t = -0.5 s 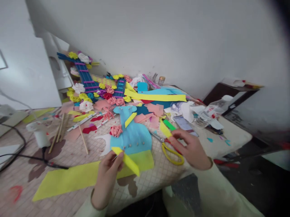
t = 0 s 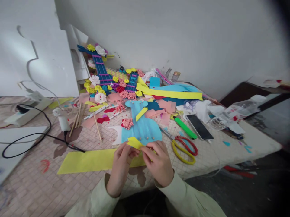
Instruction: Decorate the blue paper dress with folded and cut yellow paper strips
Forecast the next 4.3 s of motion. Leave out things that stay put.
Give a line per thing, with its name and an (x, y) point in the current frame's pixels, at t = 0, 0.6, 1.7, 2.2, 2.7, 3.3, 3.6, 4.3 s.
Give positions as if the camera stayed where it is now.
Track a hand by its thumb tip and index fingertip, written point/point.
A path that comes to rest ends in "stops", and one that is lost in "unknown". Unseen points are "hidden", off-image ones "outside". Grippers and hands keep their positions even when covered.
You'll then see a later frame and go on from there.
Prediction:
folded yellow paper strip: (137, 145) (137, 146) (140, 148) (144, 110) (141, 114) stops
wide yellow paper strip: (102, 160) (102, 160) (102, 160) (102, 160) (102, 160) (102, 160) (114, 165) (122, 167)
left hand: (132, 144)/(134, 147) (136, 144)/(133, 144) (134, 142)/(134, 140) (119, 150)/(120, 144) (112, 163)/(114, 154) (120, 154)/(124, 145) (126, 158)/(128, 156) (111, 176)/(114, 178)
right hand: (146, 150)/(141, 150) (206, 121)/(202, 118) (150, 154)/(148, 155) (151, 108)/(150, 108) (146, 104)/(145, 100) (163, 157)/(164, 149) (160, 154)/(162, 144) (170, 141)/(169, 146)

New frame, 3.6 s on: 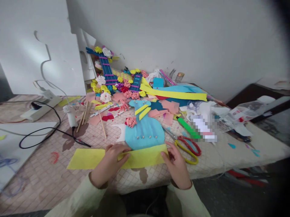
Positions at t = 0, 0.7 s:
wide yellow paper strip: (119, 157) (126, 157)
left hand: (129, 154)/(131, 152) (115, 169)/(118, 170)
right hand: (163, 152)/(165, 143) (172, 139)/(171, 143)

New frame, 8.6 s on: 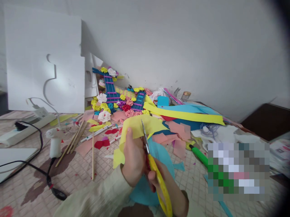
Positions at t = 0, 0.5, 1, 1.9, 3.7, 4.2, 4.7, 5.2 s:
wide yellow paper strip: (130, 127) (130, 127) (129, 127) (129, 128) hidden hidden hidden (128, 137)
left hand: (130, 127)/(142, 119) (130, 128)/(142, 122) (131, 128)/(141, 125) (132, 126)/(145, 119) unknown
right hand: (151, 175)/(143, 171) (151, 174)/(145, 171) (149, 171)/(145, 173) (144, 168)/(146, 170) (154, 168)/(150, 173) (154, 168)/(150, 172) (153, 170)/(149, 174) (151, 169)/(148, 173)

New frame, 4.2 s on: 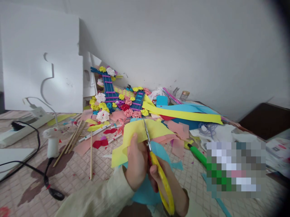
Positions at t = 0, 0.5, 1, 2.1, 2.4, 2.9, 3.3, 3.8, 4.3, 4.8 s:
wide yellow paper strip: hidden hidden (126, 137) (125, 139) (125, 141) (125, 141) (124, 140) (122, 123) (140, 157) (107, 194)
scissors with yellow and red handles: (155, 162) (153, 161) (152, 162) (152, 161) (152, 162) (152, 161) (153, 160) (158, 157) (178, 149) (179, 150)
right hand: (152, 168)/(148, 172) (151, 169)/(147, 173) (149, 168)/(146, 172) (147, 168)/(143, 171) (148, 169)/(143, 170) (148, 168)/(146, 173) (152, 158)/(149, 171) (159, 148)/(149, 161) (161, 151)/(167, 158) (167, 151)/(169, 153)

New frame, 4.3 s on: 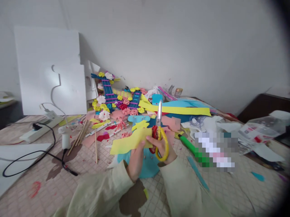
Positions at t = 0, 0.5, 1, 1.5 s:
wide yellow paper strip: (131, 141) (108, 167) (105, 192) (102, 193)
short yellow paper offcut: (141, 125) (141, 125) (140, 135) (169, 133)
scissors with yellow and red handles: (159, 134) (164, 136) (151, 137) (176, 132)
left hand: (142, 139)/(144, 133) (97, 165)/(99, 154) (99, 183)/(103, 168) (98, 186)/(100, 169)
right hand: (147, 136)/(152, 141) (154, 137)/(157, 140) (149, 138)/(150, 137) (174, 134)/(177, 135)

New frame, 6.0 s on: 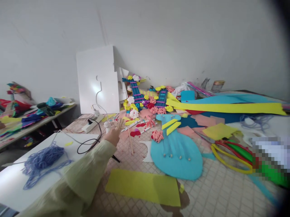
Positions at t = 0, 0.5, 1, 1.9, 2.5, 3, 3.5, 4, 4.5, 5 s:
wide yellow paper strip: (143, 186) (143, 186) (139, 185) (165, 175) (159, 175) (161, 172) (161, 174) stops
wooden stick: hidden hidden (131, 160) (152, 170) (174, 190) (174, 183) (174, 178) (175, 182) (174, 177) (175, 175)
left hand: (124, 134)/(122, 132) (124, 127)/(123, 124) (137, 150)/(144, 150) (150, 174)/(155, 170) (171, 194)/(176, 189) (159, 187)/(164, 183) (153, 182)/(159, 178) (169, 188)/(175, 184) (160, 179)/(163, 178) (162, 178)/(162, 176)

